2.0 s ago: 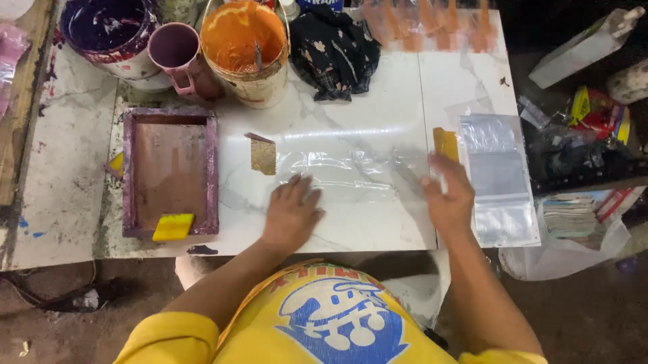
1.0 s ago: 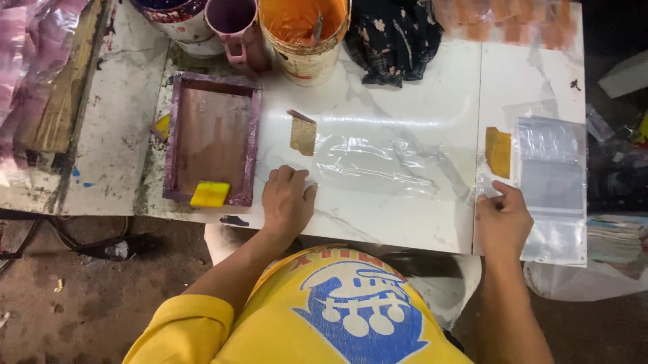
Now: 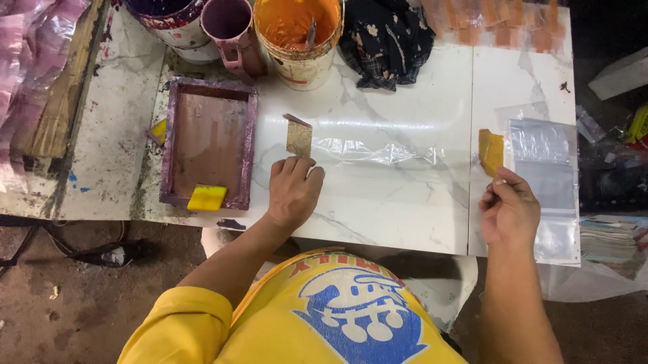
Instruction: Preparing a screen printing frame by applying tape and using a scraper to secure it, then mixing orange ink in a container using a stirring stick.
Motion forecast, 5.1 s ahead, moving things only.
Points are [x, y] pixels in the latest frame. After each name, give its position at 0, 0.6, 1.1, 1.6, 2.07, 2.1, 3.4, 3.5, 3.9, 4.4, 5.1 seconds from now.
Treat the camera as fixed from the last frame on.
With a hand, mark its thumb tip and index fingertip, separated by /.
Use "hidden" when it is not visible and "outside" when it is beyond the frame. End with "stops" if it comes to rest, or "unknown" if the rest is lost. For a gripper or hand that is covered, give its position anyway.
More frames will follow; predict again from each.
left hand: [306, 168]/[314, 175] [311, 186]/[311, 188] [321, 145]/[320, 132] [320, 144]/[320, 139] [321, 149]/[322, 144] [321, 150]/[322, 145] [318, 169]/[303, 142] [317, 167]/[301, 141] [314, 166]/[300, 144] [308, 169]/[297, 146] [305, 166]/[295, 148]
right hand: [494, 183]/[500, 172] [482, 205]/[487, 192] [489, 199]/[496, 190] [489, 199]/[495, 191] [489, 199]/[495, 191] [489, 198]/[495, 191] [457, 187]/[465, 170] [442, 183]/[454, 158] [433, 196]/[447, 175] [410, 213]/[424, 181] [389, 203]/[402, 173]

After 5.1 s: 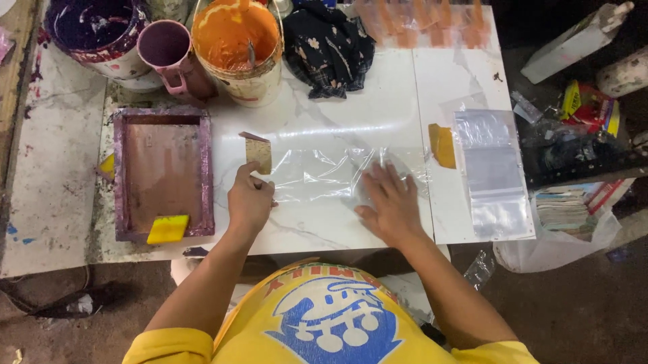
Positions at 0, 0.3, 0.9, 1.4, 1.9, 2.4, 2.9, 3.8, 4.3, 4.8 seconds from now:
left hand: [267, 185]/[255, 168] [268, 179]/[259, 168] [266, 168]/[262, 161] [294, 150]/[288, 143] [284, 163]/[281, 162] [282, 160]/[282, 162] [291, 148]/[291, 153] [287, 154]/[283, 157] [277, 174]/[270, 164] [282, 176]/[270, 158]
right hand: [355, 207]/[363, 176] [359, 223]/[364, 196] [384, 202]/[401, 173] [390, 199]/[405, 171] [389, 199]/[404, 173] [387, 199]/[403, 173] [386, 197]/[402, 173] [389, 198]/[408, 172] stops

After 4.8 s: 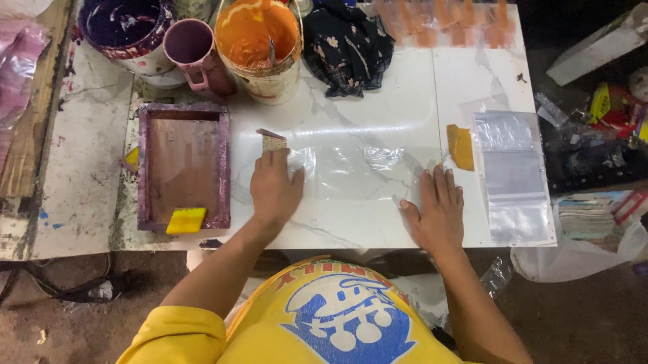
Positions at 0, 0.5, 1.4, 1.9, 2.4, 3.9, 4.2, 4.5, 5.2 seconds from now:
left hand: [297, 171]/[286, 153] [309, 151]/[308, 145] [302, 171]/[299, 166] [291, 165]/[291, 166] [298, 169]/[294, 165] [291, 168]/[285, 160] [288, 167]/[283, 160] [299, 177]/[285, 165] [342, 197]/[336, 165]

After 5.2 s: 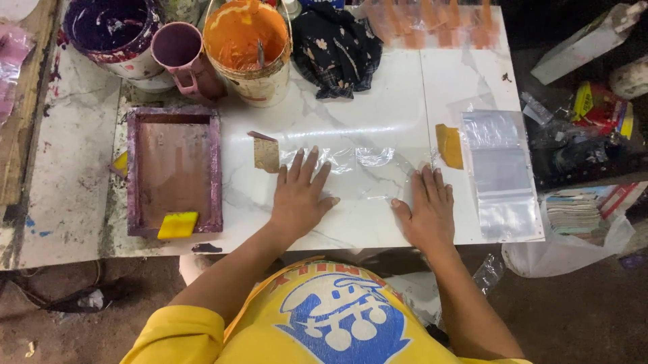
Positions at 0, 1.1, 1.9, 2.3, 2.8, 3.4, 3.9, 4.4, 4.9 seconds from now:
left hand: [334, 196]/[327, 164] [281, 160]/[279, 159] [277, 153]/[275, 147] [282, 157]/[279, 154] [289, 151]/[278, 151] [284, 169]/[284, 167] stops
right hand: [394, 198]/[415, 174] [388, 190]/[407, 167] [393, 188]/[409, 167] [393, 188]/[410, 167] [395, 188]/[411, 167] [390, 188]/[410, 167] [381, 191]/[401, 167] [385, 183]/[400, 160] [391, 191]/[407, 167]

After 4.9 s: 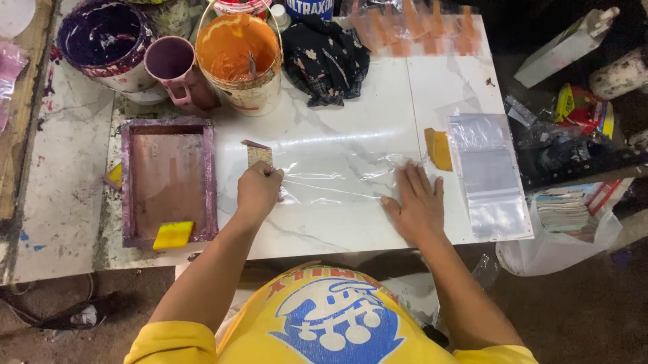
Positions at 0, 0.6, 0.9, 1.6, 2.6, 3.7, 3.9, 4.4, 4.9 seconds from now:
left hand: [277, 175]/[276, 175] [275, 175]/[267, 168] [279, 185]/[263, 170] [275, 178]/[261, 167] [296, 178]/[288, 158] [327, 221]/[314, 189] [327, 221]/[313, 189] [326, 221]/[310, 188] [348, 228]/[337, 192]
right hand: [384, 195]/[398, 171] [391, 211]/[404, 185] [394, 210]/[404, 187] [394, 209]/[406, 185] [397, 208]/[408, 185] [379, 192]/[392, 168] [394, 179]/[410, 157] [395, 207]/[412, 182] [404, 204]/[419, 191]

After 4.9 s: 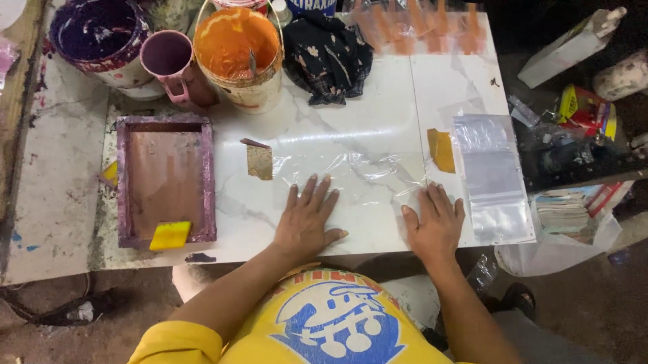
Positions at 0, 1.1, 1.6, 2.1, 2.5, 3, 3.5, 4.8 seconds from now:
left hand: [348, 231]/[337, 194] [318, 199]/[294, 168] [313, 194]/[294, 167] [311, 194]/[292, 166] [306, 191]/[294, 166] [311, 194]/[296, 168] [355, 229]/[339, 187] [332, 196]/[308, 162]
right hand: [404, 206]/[420, 192] [394, 200]/[413, 175] [390, 178]/[411, 155] [399, 213]/[421, 186] [381, 178]/[398, 152] [395, 195]/[413, 171] [398, 193]/[414, 170] [381, 183]/[396, 152]

